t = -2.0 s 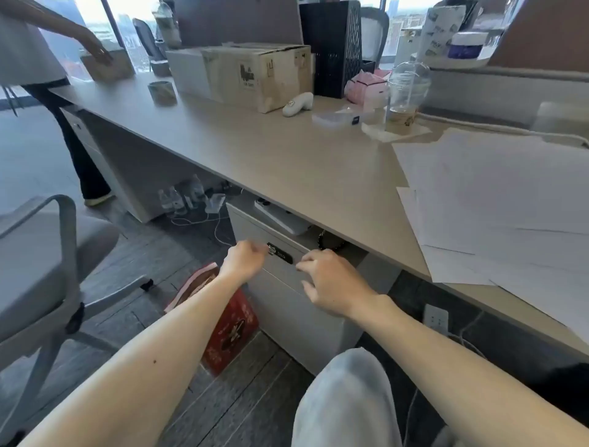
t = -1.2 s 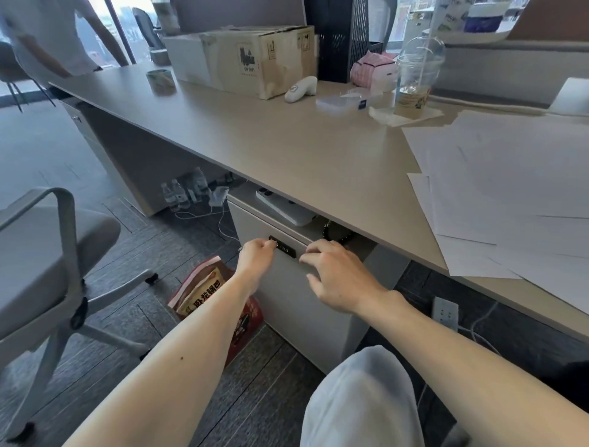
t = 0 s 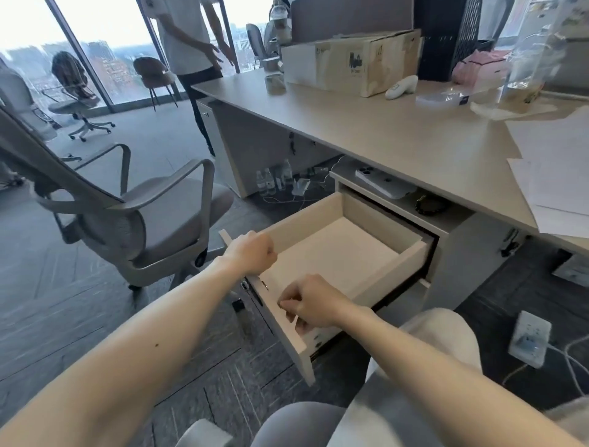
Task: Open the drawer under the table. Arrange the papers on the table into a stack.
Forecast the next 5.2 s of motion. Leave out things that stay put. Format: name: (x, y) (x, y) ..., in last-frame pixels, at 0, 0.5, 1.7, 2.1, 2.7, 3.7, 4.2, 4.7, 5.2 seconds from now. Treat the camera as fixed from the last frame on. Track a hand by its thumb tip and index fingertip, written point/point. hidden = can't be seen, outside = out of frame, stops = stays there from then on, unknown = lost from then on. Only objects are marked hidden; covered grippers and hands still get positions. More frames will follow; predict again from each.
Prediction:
beige desk drawer: (322, 267) (465, 254) stops
left hand: (270, 250)/(261, 259) (334, 211)/(324, 223) outside outside outside outside outside outside outside
right hand: (288, 300)/(290, 317) (351, 236)/(344, 244) outside outside outside outside outside outside outside

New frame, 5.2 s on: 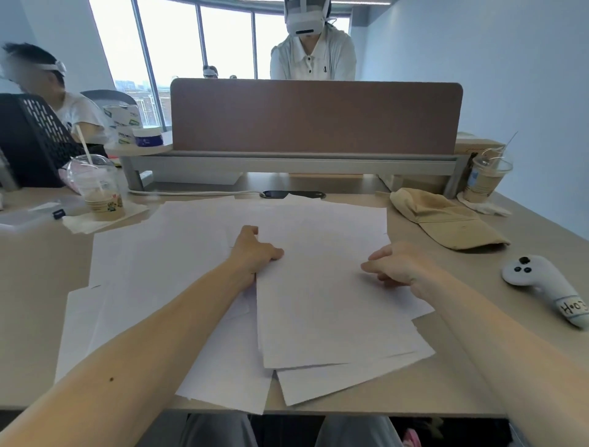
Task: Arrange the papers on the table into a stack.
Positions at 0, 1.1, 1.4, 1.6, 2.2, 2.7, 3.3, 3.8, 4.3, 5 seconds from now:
stack of white paper sheets: (327, 295) (298, 276) (303, 279) (301, 283) (304, 283) (305, 282) (303, 280) (295, 282) (279, 274) (289, 273)
left hand: (285, 254)/(264, 235) (198, 308)/(209, 261) (209, 272)/(232, 251) (212, 277)/(229, 259) (217, 205)/(210, 206) (244, 224)/(235, 208) (231, 225)/(220, 210) (190, 249)/(169, 233) (179, 242)/(156, 242) (139, 251)/(140, 224)
right hand: (359, 265)/(368, 260) (325, 253)/(327, 250) (324, 254)/(326, 251) (324, 254)/(326, 251) (331, 250)/(330, 246) (334, 250)/(332, 246) (334, 248)/(332, 244) (327, 254)/(326, 250) (325, 251)/(323, 246) (332, 253)/(328, 251)

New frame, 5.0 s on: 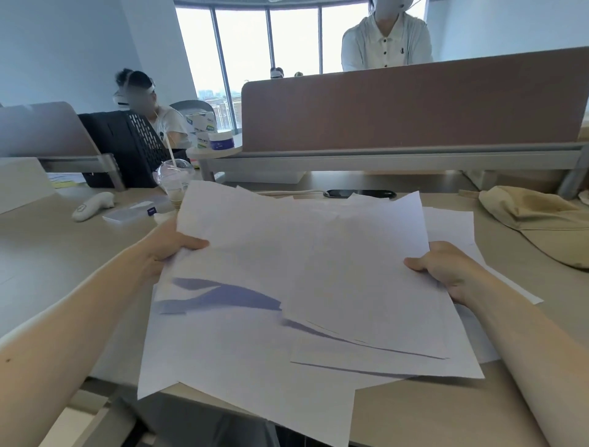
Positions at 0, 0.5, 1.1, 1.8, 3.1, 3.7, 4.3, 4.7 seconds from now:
stack of white paper sheets: (354, 281) (351, 293) (338, 289) (347, 293) (323, 312) (261, 276) (352, 274) (382, 280)
left hand: (211, 249)/(213, 224) (243, 245)/(245, 223) (253, 262)/(243, 240) (232, 241)/(234, 238) (288, 286)/(292, 271) (222, 264)/(229, 242) (298, 246)/(299, 244) (350, 256)/(335, 234)
right hand: (405, 262)/(401, 259) (398, 251)/(391, 255) (399, 223)/(387, 247) (397, 277)/(392, 271) (364, 281)/(370, 290) (373, 280)/(384, 254) (421, 251)/(434, 243) (419, 254)/(427, 247)

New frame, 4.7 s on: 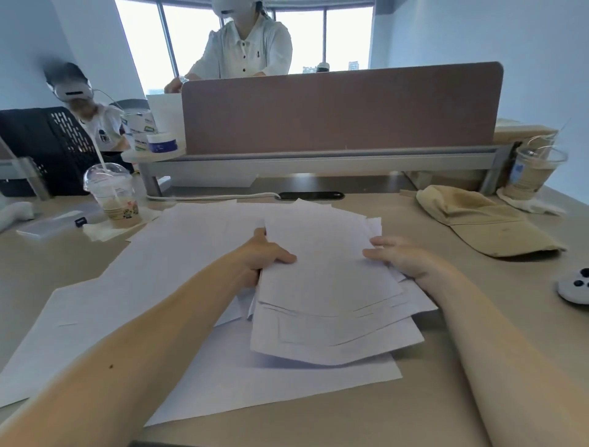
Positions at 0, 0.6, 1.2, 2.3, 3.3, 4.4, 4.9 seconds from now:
stack of white paper sheets: (327, 281) (322, 229) (284, 182) outside outside stops
stack of white paper sheets: hidden hidden hidden (192, 265) (229, 270) (281, 257) (290, 267)
left hand: (295, 260)/(280, 238) (288, 224)/(283, 212) (257, 215)/(247, 201) outside (166, 284)/(156, 270) (206, 280)/(207, 271) (205, 282)/(197, 271)
right hand: (360, 253)/(368, 245) (351, 228)/(354, 216) (317, 196)/(320, 189) (118, 330)/(128, 290) (242, 302)/(247, 277) (326, 243)/(330, 249) (333, 258)/(337, 260)

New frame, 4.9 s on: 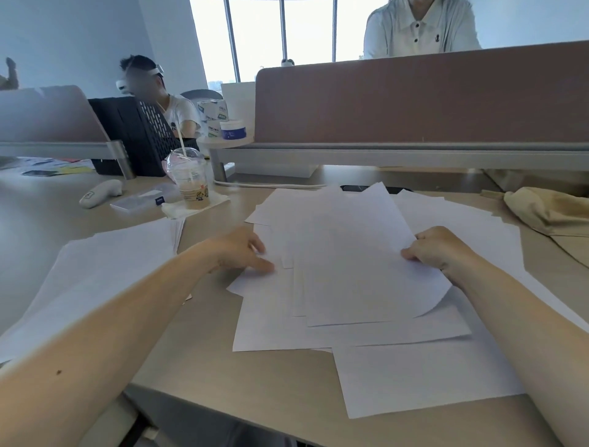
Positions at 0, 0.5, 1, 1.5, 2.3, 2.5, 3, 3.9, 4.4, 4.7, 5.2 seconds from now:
stack of white paper sheets: (359, 263) (364, 263) (359, 278) (352, 272) (304, 274) (303, 297) (329, 291) (360, 234) (490, 245) (498, 268) (436, 269)
left hand: (273, 269)/(264, 257) (277, 217)/(268, 231) (295, 238)/(287, 240) (274, 250)/(278, 247) (263, 242)/(269, 230) (271, 256)/(279, 256) (299, 249)/(307, 243) (323, 200)/(325, 204) (388, 286)/(374, 266) (376, 256)/(366, 253) (387, 230)/(383, 245)
right hand: (408, 259)/(410, 261) (409, 261)/(406, 261) (409, 267)/(430, 266) (406, 257)/(422, 262) (415, 284)/(423, 279) (421, 270)/(421, 266) (422, 245)/(417, 248) (401, 223)/(398, 218) (539, 254)/(550, 253) (547, 272)/(549, 268) (484, 261)/(481, 255)

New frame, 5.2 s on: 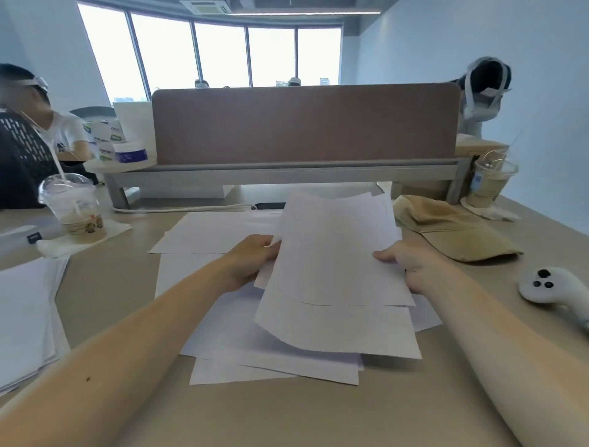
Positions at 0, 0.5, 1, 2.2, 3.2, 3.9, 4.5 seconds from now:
stack of white paper sheets: (336, 275) (352, 271) (357, 264) (333, 291) (359, 278) (337, 282) (320, 285)
left hand: (291, 244)/(290, 258) (260, 259)/(261, 239) (246, 253)/(254, 262) (197, 275)/(197, 265) (215, 245)/(226, 228) (262, 214)/(257, 214) (286, 232)/(276, 232)
right hand: (373, 261)/(372, 256) (385, 257)/(387, 252) (388, 252)/(386, 245) (364, 261)/(371, 254) (384, 248)/(382, 247) (383, 247)/(384, 247) (364, 262)/(368, 240)

